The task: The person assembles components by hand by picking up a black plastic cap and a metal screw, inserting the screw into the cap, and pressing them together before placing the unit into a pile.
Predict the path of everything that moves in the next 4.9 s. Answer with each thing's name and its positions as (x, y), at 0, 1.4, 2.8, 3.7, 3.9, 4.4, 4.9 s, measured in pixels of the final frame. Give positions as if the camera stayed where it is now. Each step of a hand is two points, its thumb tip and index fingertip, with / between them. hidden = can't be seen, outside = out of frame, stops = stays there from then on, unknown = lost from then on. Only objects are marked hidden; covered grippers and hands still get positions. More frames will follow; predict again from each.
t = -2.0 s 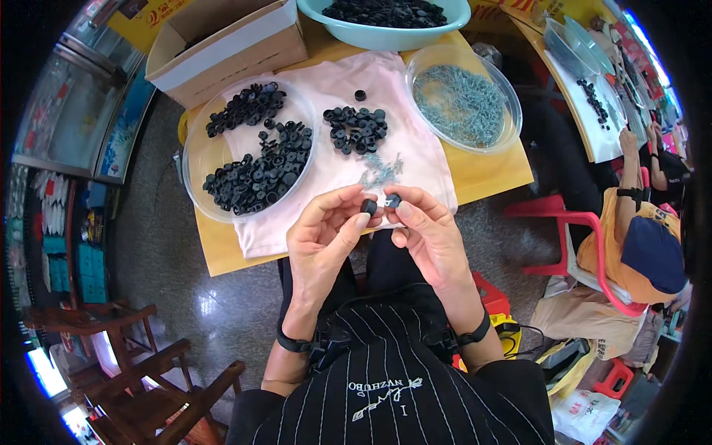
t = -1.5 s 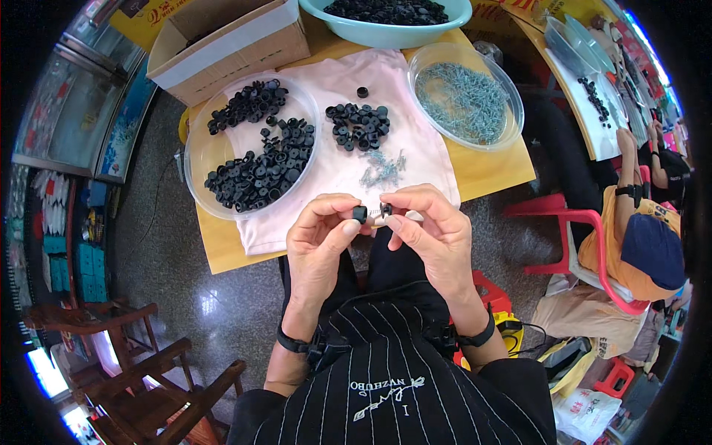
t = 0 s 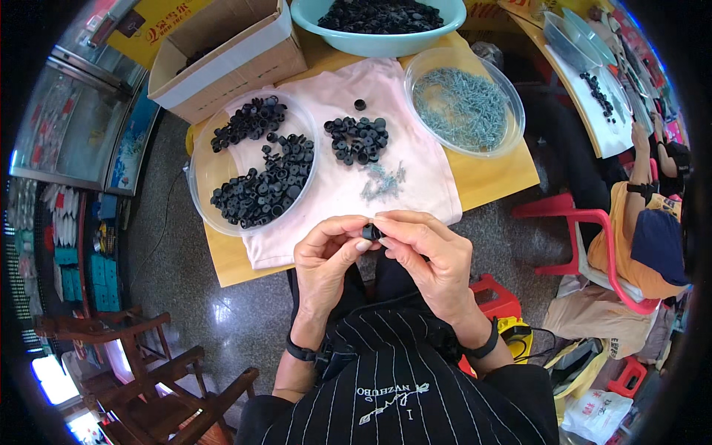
black plastic cap: (369, 233) (378, 230) (377, 222) (383, 223) stops
left hand: (364, 245)/(359, 220) (375, 243)/(368, 230) (368, 235)/(365, 216) (375, 237)/(374, 220) (374, 237)/(372, 221) (376, 237)/(371, 222) (380, 235)/(377, 222)
right hand: (390, 244)/(383, 221) (389, 243)/(387, 216) (395, 234)/(391, 212) stops

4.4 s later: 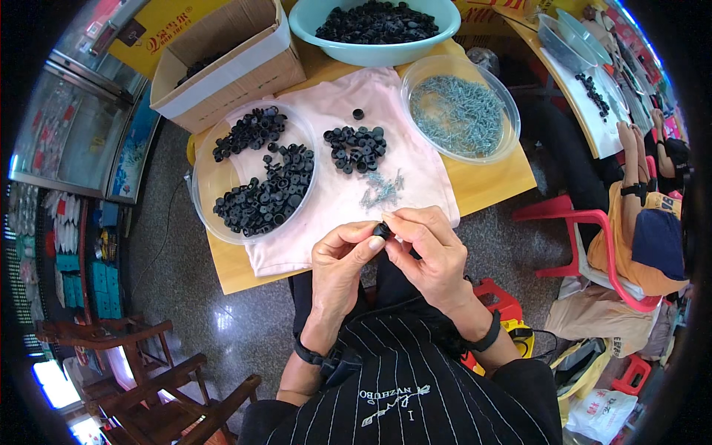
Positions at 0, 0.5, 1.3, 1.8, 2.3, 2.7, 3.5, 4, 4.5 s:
black plastic cap: (382, 230) (386, 231) (380, 212) (379, 218) (388, 196) (411, 28) hidden hidden hidden
black plastic cap unit: hidden hidden hidden hidden hidden hidden (375, 148) (376, 132) (347, 208)
left hand: (375, 244)/(370, 229) (380, 242)/(377, 229) (361, 216)/(370, 218) (361, 224)/(377, 220) (367, 219)/(379, 211) (370, 221)/(372, 215) (369, 220)/(371, 215) (364, 225)/(368, 218) (342, 215)/(347, 203)
right hand: (392, 240)/(389, 217) (393, 243)/(392, 222) (385, 225)/(384, 202) (386, 230)/(386, 211) (394, 204)/(396, 183) (412, 39)/(421, 32) (382, 158)/(380, 139) (383, 145)/(380, 124) (362, 214)/(349, 193)

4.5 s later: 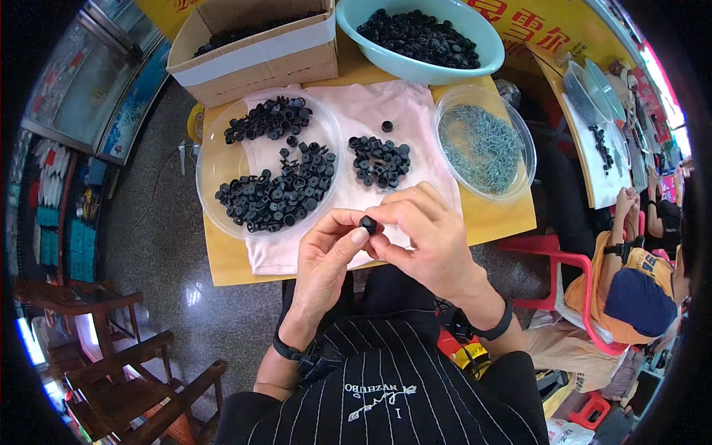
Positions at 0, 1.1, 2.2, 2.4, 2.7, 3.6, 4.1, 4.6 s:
black plastic cap unit: (368, 225) (360, 236) (377, 232) (387, 213) (459, 53) hidden hidden hidden
left hand: (362, 231)/(367, 218) (346, 239)/(363, 239) (355, 233)/(379, 234) (359, 228)/(381, 224) (370, 235)/(378, 226) (372, 234)/(378, 225) (371, 224)/(376, 216) (384, 199)/(388, 188)
right hand: (382, 234)/(378, 213) (381, 261)/(383, 228) (381, 247)/(386, 224) (394, 221)/(398, 198) (459, 67)/(465, 52) (396, 145)/(395, 144) (398, 140)/(402, 139) (432, 226)/(434, 223)

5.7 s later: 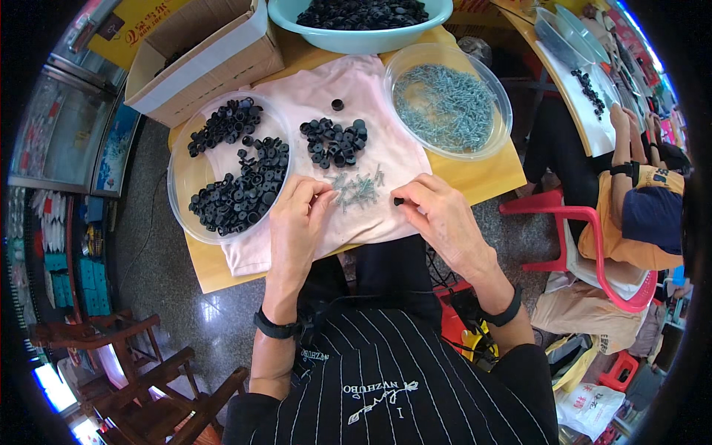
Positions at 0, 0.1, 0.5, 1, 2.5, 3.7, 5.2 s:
black plastic cap: (337, 105) (337, 105) (337, 105) (337, 105) (337, 105) (337, 105) (364, 219)
small black plastic insert: (398, 200) (400, 202) (400, 203) hidden (394, 215) (379, 226) (386, 219)
small metal screw: hidden hidden hidden (332, 196) (377, 224) (369, 227) (378, 221)
left hand: (330, 194)/(326, 189) (328, 195)/(324, 188) (325, 198)/(324, 188) (333, 206)/(326, 190) (367, 234)/(366, 222) (364, 234)/(359, 219) (365, 231)/(350, 187)
right hand: (408, 211)/(403, 198) (408, 211)/(404, 199) (405, 212)/(407, 201) (376, 206)/(375, 190) (398, 225)/(394, 208) (387, 238)/(382, 216) (392, 232)/(387, 210)

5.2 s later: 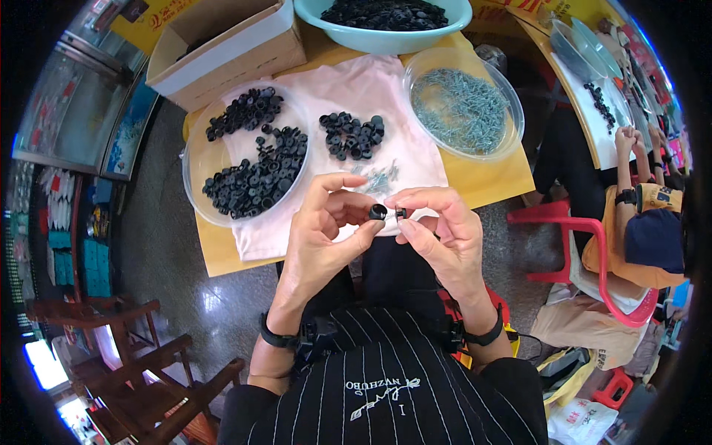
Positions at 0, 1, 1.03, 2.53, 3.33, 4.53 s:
black plastic cap: (378, 211) (364, 228) (364, 228) (369, 228) stops
small black plastic insert: (400, 212) (392, 217) (391, 218) (376, 227) hidden hidden
small metal screw: (393, 214) (382, 221) (382, 223) hidden hidden hidden
left hand: (379, 223)/(366, 180) (361, 238)/(358, 215) (360, 238)/(357, 215) (362, 238)/(359, 215) (368, 240)/(365, 219) (368, 234)/(365, 218)
right hand: (405, 225)/(401, 203) (404, 225)/(393, 205) (403, 226)/(393, 205) (388, 239)/(381, 216) (390, 229)/(382, 215) (381, 231)/(381, 211)

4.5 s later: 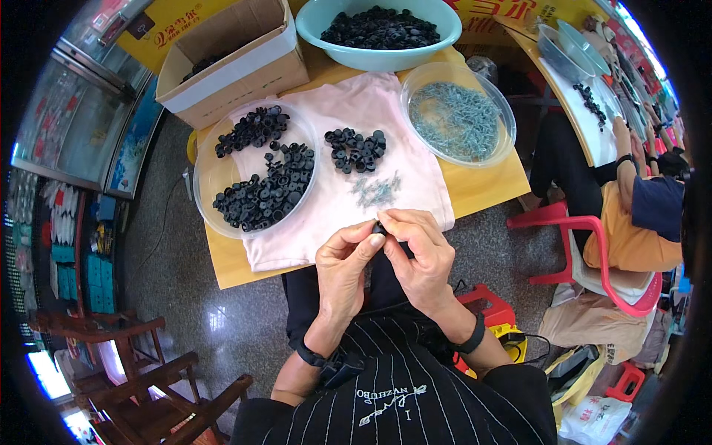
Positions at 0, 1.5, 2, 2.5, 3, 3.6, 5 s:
black plastic cap: (379, 229) (371, 212) (361, 218) (359, 219) (405, 69) hidden hidden
small black plastic insert: hidden hidden hidden hidden hidden (362, 137) (404, 209)
left hand: (374, 240)/(371, 225) (353, 220)/(366, 219) (346, 220)/(368, 218) (339, 215)/(370, 217) (337, 207)/(358, 213) (353, 216)/(362, 220) (361, 214)/(357, 211)
right hand: (386, 237)/(386, 216) (375, 225)/(373, 200) (369, 229)/(369, 207) (366, 229)/(370, 209) (409, 83)/(418, 69) (369, 140)/(371, 135) (409, 217)/(410, 207)

